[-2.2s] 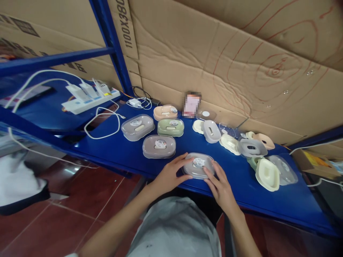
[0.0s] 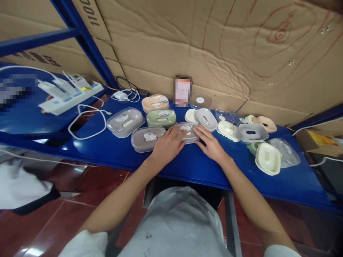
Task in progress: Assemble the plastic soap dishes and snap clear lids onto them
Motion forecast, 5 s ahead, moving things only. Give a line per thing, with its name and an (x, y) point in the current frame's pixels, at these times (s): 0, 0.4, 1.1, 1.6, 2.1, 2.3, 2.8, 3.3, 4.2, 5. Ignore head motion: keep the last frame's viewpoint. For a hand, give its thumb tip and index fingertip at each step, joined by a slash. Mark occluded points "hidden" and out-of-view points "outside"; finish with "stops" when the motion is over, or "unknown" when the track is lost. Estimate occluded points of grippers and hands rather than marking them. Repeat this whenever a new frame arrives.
gray soap dish with clear lid: (186, 133) (184, 131) (179, 126) stops
cream soap dish tray: (191, 116) (191, 115) (199, 147) (201, 158) (199, 162) hidden hidden hidden hidden hidden
gray slotted soap dish shell: (206, 119) (206, 115) (210, 132) (210, 132) (210, 146) (203, 154) (201, 156) (202, 155) (204, 156) (203, 159)
clear lid with sticker: (156, 101) (156, 101) (156, 101) (156, 101) (156, 101) (156, 101) (156, 101) (156, 100) (202, 153) (202, 155)
left hand: (182, 140)/(186, 131) (180, 138)/(183, 128) (188, 143)/(191, 135) (191, 168)/(194, 156) (191, 169)/(195, 155) (191, 167)/(196, 155) (172, 129)/(176, 122) (162, 99)/(155, 95) (190, 166)/(200, 150) (193, 166)/(200, 153)
right hand: (195, 142)/(191, 128) (199, 128)/(193, 121) (205, 158)/(201, 153) (214, 156)/(209, 148) (214, 158)/(210, 153) (206, 169)/(202, 162) (205, 173)/(199, 163) (205, 171)/(201, 161) (208, 170)/(208, 155) (208, 172)/(210, 160)

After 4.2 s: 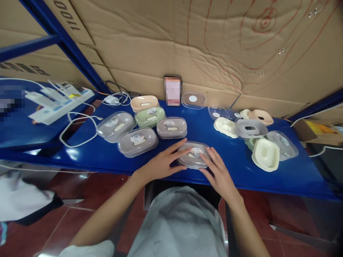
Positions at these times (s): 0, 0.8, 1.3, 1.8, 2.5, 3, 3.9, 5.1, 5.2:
gray slotted soap dish shell: (194, 156) (194, 158) (209, 139) (187, 112) stops
clear lid with sticker: (195, 153) (195, 154) (210, 137) (188, 110) stops
peach slotted soap dish shell: (144, 104) (144, 104) (144, 104) (159, 112) (186, 126) (192, 138) (193, 152) (191, 156) (190, 156)
cream soap dish tray: hidden hidden hidden hidden (188, 133) (210, 148) (194, 164) hidden hidden
clear lid with sticker: (219, 113) (219, 113) (219, 113) (219, 113) (219, 113) (219, 113) (219, 113) (211, 142) (211, 141)
left hand: (184, 167)/(192, 149) (187, 166)/(193, 152) (152, 118)/(158, 112) unknown
right hand: (202, 169)/(201, 154) (203, 171)/(203, 159) (214, 152)/(215, 139) (215, 129)/(212, 123) (199, 144)/(203, 126) (217, 153)/(228, 142) (204, 164)/(201, 154) (216, 150)/(220, 138) (212, 152)/(216, 140)

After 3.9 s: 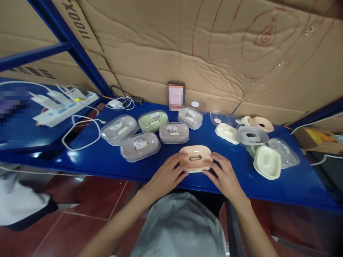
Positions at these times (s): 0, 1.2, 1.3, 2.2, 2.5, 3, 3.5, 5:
peach slotted soap dish shell: (195, 158) (192, 163) (191, 163) (193, 169) (211, 149) (210, 139) stops
clear lid with sticker: (220, 119) (213, 148) (212, 147) (195, 164) (213, 143) (209, 134) stops
gray slotted soap dish shell: (252, 136) (252, 136) (252, 136) (252, 136) (252, 136) (252, 135) (230, 157) (185, 164)
left hand: (185, 173)/(191, 168) (186, 174)/(188, 166) (186, 174)/(188, 165) (189, 178)/(190, 157) (186, 173)/(190, 156) (186, 172)/(192, 160) (199, 189)/(204, 169) (176, 175)/(179, 171)
right hand: (205, 171)/(202, 161) (218, 156)/(222, 144) (214, 158)/(218, 146) (201, 179)/(196, 166) (210, 158)/(212, 145) (243, 143)/(243, 140) (223, 167)/(229, 171) (231, 176)/(231, 164)

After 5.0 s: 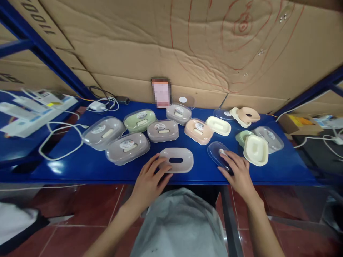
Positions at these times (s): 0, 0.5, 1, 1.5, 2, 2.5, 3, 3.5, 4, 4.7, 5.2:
gray slotted soap dish shell: (176, 160) (177, 158) (187, 162) (189, 160) (189, 163) (193, 134) (163, 116) stops
clear lid with sticker: (220, 154) (225, 155) (225, 155) (222, 152) (190, 160) (194, 131) (163, 113) stops
cream soap dish tray: (256, 150) (255, 145) (184, 163) hidden hidden hidden hidden hidden hidden hidden hidden
cream soap dish tray: (219, 126) (219, 126) (219, 126) (219, 126) (219, 126) (219, 126) (219, 126) (224, 146) (204, 169) hidden hidden
green slotted soap dish shell: (243, 138) (243, 138) (243, 138) (243, 138) (243, 138) (243, 138) (243, 138) (243, 138) (257, 165) (184, 169) (182, 167)
clear lid with sticker: (223, 113) (223, 113) (223, 113) (223, 113) (223, 113) (223, 113) (223, 113) (223, 113) (223, 113) (223, 113) (220, 125)
left hand: (168, 172)/(171, 168) (168, 170)/(171, 165) (179, 175)/(180, 169) (182, 173)/(184, 166) (181, 174)/(179, 154) (179, 171)/(178, 154) (177, 170)/(181, 161) (181, 173)/(186, 165) (193, 179)/(195, 174) (182, 181)/(186, 164) (180, 178)/(184, 164)
right hand: (222, 167)/(222, 155) (245, 160)/(246, 155) (202, 176)/(204, 162) (212, 165)/(215, 152) (194, 177)/(186, 163) (195, 150)/(191, 136) (186, 124)/(183, 112) (228, 164)/(226, 157) (244, 170)/(248, 162) (200, 168)/(193, 156) (220, 132)/(219, 124)

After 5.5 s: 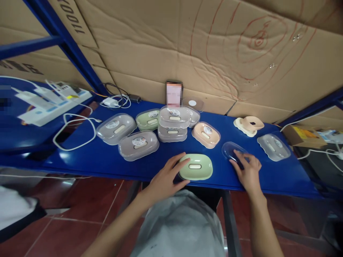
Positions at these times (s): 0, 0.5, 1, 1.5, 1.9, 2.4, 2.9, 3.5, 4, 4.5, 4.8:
green slotted soap dish shell: (195, 166) (194, 169) (224, 161) (232, 132) stops
clear lid with sticker: (235, 153) (196, 166) (225, 159) (233, 130) stops
clear lid with sticker: (193, 104) (193, 104) (193, 104) (193, 104) (216, 111) (195, 166) (190, 167) (179, 152) (177, 147) (186, 156) (192, 162)
peach slotted soap dish shell: (252, 124) (252, 124) (252, 124) (252, 124) (252, 124) (252, 124) (252, 121) (218, 160) (218, 160) (220, 159) (227, 159)
cream soap dish tray: (244, 128) (244, 128) (244, 128) (244, 128) (244, 128) (244, 128) (244, 128) (244, 126) (231, 141) (192, 165) (192, 165)
left hand: (186, 179)/(190, 160) (187, 181)/(187, 156) (185, 178)/(189, 159) (184, 175)/(189, 166) (185, 175)/(189, 165) (186, 179)/(196, 170) (186, 178)/(190, 167) (176, 164)/(180, 153) (169, 161)/(171, 148) (179, 170)/(183, 159) (185, 175)/(189, 166)
right hand: (233, 160)/(234, 151) (199, 182)/(191, 171) (226, 173)/(224, 160) (212, 111)/(212, 102) (220, 108)/(219, 107) (211, 183)/(205, 176) (254, 125)/(254, 125) (244, 144)/(241, 138) (236, 164)/(234, 158) (217, 171)/(216, 160) (223, 169)/(221, 161)

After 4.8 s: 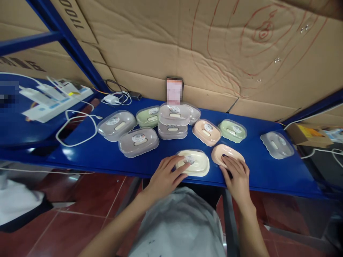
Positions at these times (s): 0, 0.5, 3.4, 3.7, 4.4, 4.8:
clear lid with sticker: (192, 160) (176, 146) (189, 155) stops
peach slotted soap dish shell: (228, 157) (190, 162) (189, 158) stops
left hand: (184, 173)/(188, 164) (170, 160)/(170, 150) (182, 170)/(187, 161) stops
right hand: (223, 168)/(222, 159) (187, 176)/(183, 166) unknown

